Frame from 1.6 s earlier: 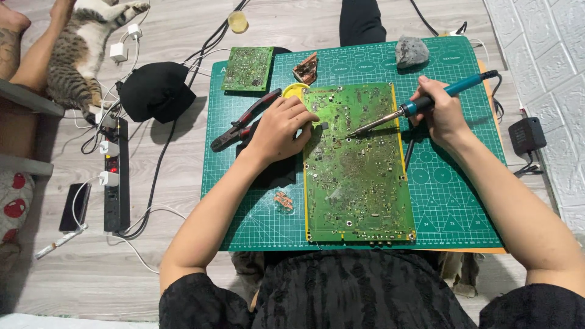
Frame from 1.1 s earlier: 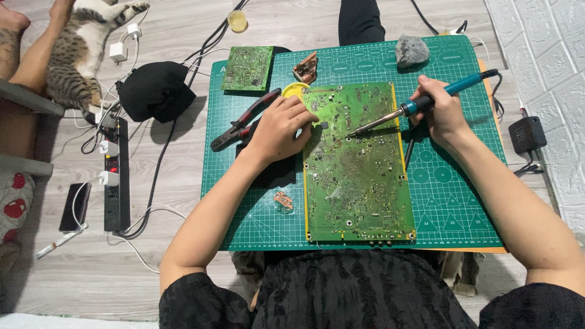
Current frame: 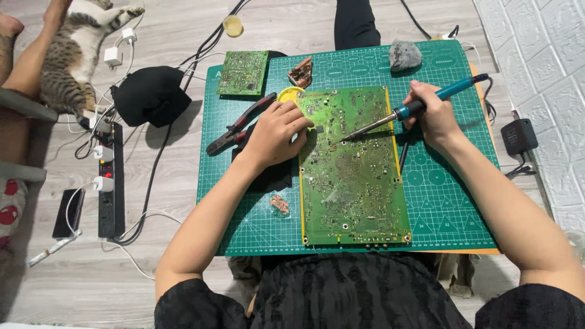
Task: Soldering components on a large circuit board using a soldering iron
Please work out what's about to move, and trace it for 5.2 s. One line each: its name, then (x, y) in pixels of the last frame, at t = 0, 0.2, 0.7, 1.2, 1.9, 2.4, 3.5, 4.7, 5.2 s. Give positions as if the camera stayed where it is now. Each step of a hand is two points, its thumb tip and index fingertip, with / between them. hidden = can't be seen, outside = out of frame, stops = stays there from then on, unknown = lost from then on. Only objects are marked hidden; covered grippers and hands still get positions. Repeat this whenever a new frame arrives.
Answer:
soldering iron with teal handle: (405, 111) (406, 113) (405, 114) (406, 113) (406, 113) (405, 113) (407, 112) (425, 98) (425, 99)
left hand: (306, 125)/(307, 127) (306, 126)/(309, 128) (307, 127)/(308, 129) (306, 128)/(308, 129) (307, 126)/(308, 129) (307, 127)/(308, 128) (306, 126)/(309, 128) (293, 110)/(282, 115) (291, 136)/(284, 133)
right hand: (414, 80)/(405, 104) (417, 81)/(406, 104) (414, 81)/(405, 104) (414, 80)/(404, 105) (414, 81)/(404, 104) (414, 80)/(404, 105) (416, 83)/(406, 105) (452, 69)/(432, 90) (450, 70)/(432, 92)

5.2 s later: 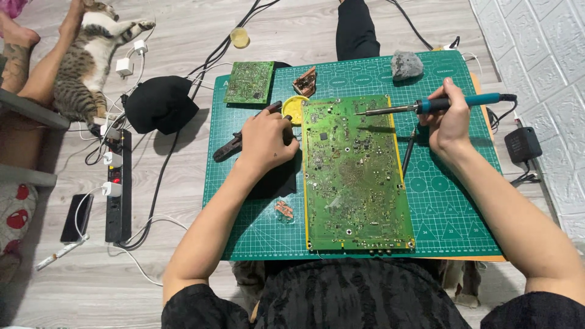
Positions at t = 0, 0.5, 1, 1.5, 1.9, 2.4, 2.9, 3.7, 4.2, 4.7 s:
soldering iron with teal handle: (427, 106) (426, 107) (425, 107) (420, 110) (416, 113) stops
thin piece of solder wire: (295, 136) (291, 128) (295, 103) (321, 120) stops
left hand: (294, 142)/(288, 138) (287, 131)/(281, 130) (291, 106)/(293, 102) (316, 127)/(316, 118) (313, 122)/(315, 121) (304, 117)/(317, 117) (303, 115)/(317, 113) (309, 119)/(317, 115) stops
right hand: (451, 78)/(433, 99) (451, 78)/(432, 99) (449, 79)/(432, 101) (441, 82)/(424, 103) (431, 85)/(419, 106) stops

